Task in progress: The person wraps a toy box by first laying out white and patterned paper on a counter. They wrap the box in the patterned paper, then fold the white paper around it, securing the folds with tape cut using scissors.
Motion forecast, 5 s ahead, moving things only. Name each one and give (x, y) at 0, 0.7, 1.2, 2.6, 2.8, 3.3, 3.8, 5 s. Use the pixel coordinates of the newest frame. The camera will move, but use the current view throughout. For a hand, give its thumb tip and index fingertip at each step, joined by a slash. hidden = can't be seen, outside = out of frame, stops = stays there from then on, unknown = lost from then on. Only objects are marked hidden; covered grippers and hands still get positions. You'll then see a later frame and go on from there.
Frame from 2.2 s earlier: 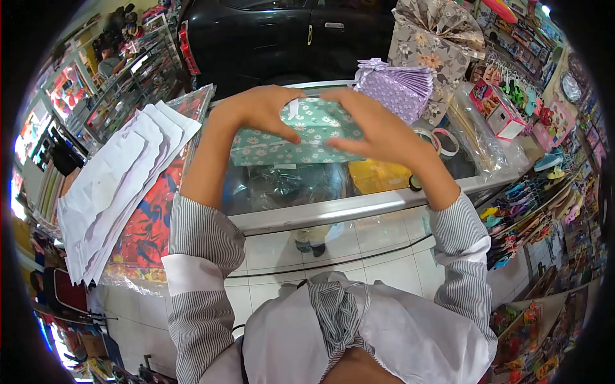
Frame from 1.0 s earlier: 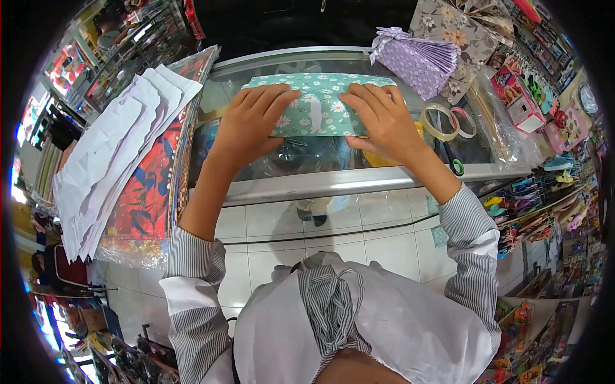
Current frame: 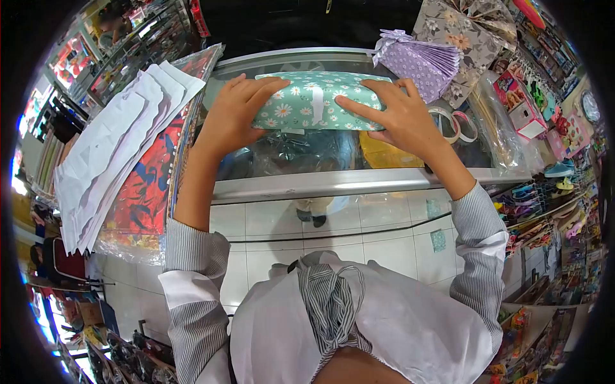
box wrapped in green daisy paper: (319, 101) (321, 111) (330, 112) (324, 109) stops
clear yellowish tape roll: (441, 125) (441, 125) (441, 125) (474, 190) (476, 194) (481, 204) (483, 218) (485, 182)
left hand: (263, 123)/(285, 84) (248, 130)/(283, 104) (240, 134)/(281, 106) (475, 206)/(473, 193) (468, 206)/(465, 203) (450, 220)/(448, 196) (469, 231)/(471, 209) (449, 209)/(448, 213)
right hand: (371, 131)/(338, 101) (380, 128)/(337, 125) (413, 137)/(394, 88) (480, 215)/(487, 209) (478, 219)/(485, 212) (480, 233)/(491, 222) (470, 246)/(483, 237) (465, 211)/(476, 198)

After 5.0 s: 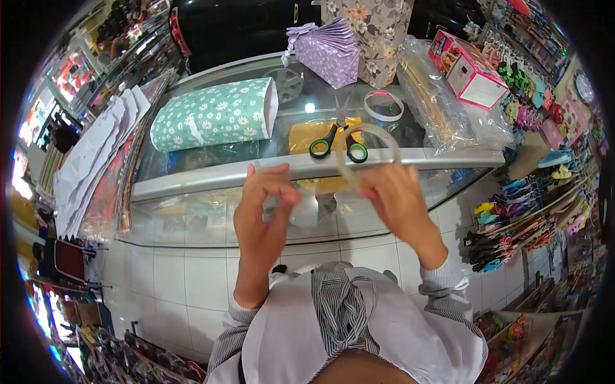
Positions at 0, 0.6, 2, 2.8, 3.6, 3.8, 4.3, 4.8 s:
clear yellowish tape roll: (368, 156) (300, 115) (323, 120) stops
black and green scissors: (340, 129) (340, 129) (395, 170) (327, 225) (318, 188) (318, 188) (322, 190) (326, 187)
left hand: (297, 191)/(294, 195) (141, 190)/(154, 191) (218, 174)/(190, 181) (232, 177)/(207, 172) (212, 175)/(190, 174) (210, 171)/(188, 170) (213, 162)/(192, 159) (290, 70)/(259, 57)
right hand: (356, 198)/(359, 179) (334, 145)/(322, 130) (394, 204)/(408, 193) (335, 258)/(317, 238) (319, 223)/(311, 212) (324, 219)/(312, 213) (344, 211)/(306, 215) (355, 203)/(312, 215)

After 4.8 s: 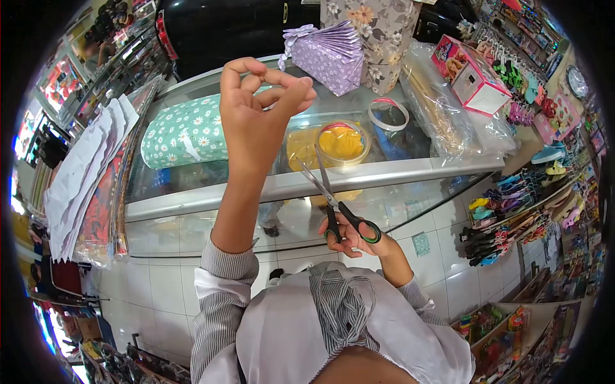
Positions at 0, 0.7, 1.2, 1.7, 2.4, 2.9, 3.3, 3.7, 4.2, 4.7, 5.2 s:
black and green scissors: (335, 204) (323, 217) (333, 223) (314, 197) (312, 197) (312, 198) (312, 198) (314, 199) (338, 221) (381, 128) (391, 137)
left hand: (302, 83)/(265, 67) (311, 74)/(273, 59) (240, 174)/(187, 160) (221, 187)/(176, 177) (218, 185)/(176, 174) (214, 186)/(176, 176) (220, 188)/(177, 179) (216, 187)/(177, 174) (187, 150)/(136, 133) (219, 197)/(203, 152) (296, 225)/(287, 194)
right hand: (369, 223)/(321, 232) (328, 265)/(347, 216) (359, 251)/(323, 246) (336, 214)/(298, 227) (327, 225)/(302, 226) (318, 228)/(304, 228) (324, 226)/(307, 229) (335, 225)/(305, 230) (348, 263)/(332, 234) (402, 145)/(401, 127) (402, 153)/(406, 141)

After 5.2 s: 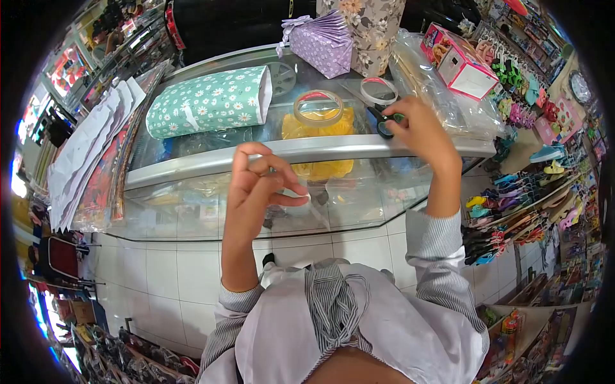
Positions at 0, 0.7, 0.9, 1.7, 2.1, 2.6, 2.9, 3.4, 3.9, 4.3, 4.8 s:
box wrapped in green daisy paper: (209, 101) (209, 101) (209, 101) (209, 101) (209, 101) (209, 101) (212, 104) (199, 105) (218, 109) (219, 96) (214, 94)
left hand: (276, 178)/(270, 149) (353, 165)/(344, 155) (355, 152)/(347, 142) (340, 134)/(334, 121) (225, 174)/(217, 176) (141, 142)/(133, 134) (154, 116)/(144, 114) (161, 118)/(147, 86) (170, 107)/(190, 84) (183, 83)/(200, 79) (186, 97)/(191, 72)
right hand: (385, 126)/(389, 115) (366, 212)/(362, 207) (360, 206)/(355, 201) (341, 198)/(337, 189) (363, 221)/(365, 212) (303, 173)/(300, 149) (238, 115)/(267, 81) (205, 125)/(177, 81) (205, 100)/(201, 72) (211, 100)/(191, 80) (213, 96)/(202, 72)

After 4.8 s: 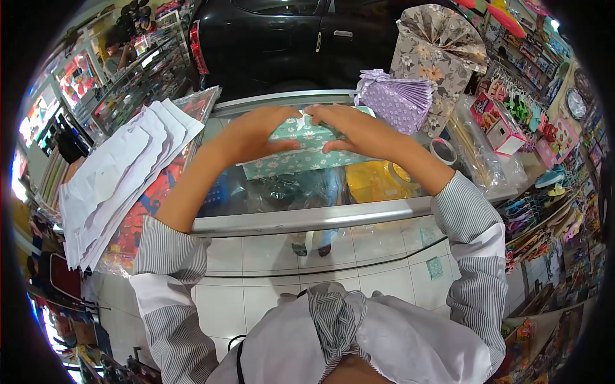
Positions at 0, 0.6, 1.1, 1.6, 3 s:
box wrapped in green daisy paper: (306, 142) (305, 143) (300, 151) (296, 153) (303, 168)
left hand: (294, 146)/(297, 117) (290, 147)/(299, 109) (291, 133)/(297, 120) (288, 140)/(293, 120) (284, 161)/(290, 129)
right hand: (325, 151)/(313, 122) (332, 142)/(319, 118) (329, 175)/(310, 122) (335, 173)/(306, 137) (336, 176)/(294, 146)

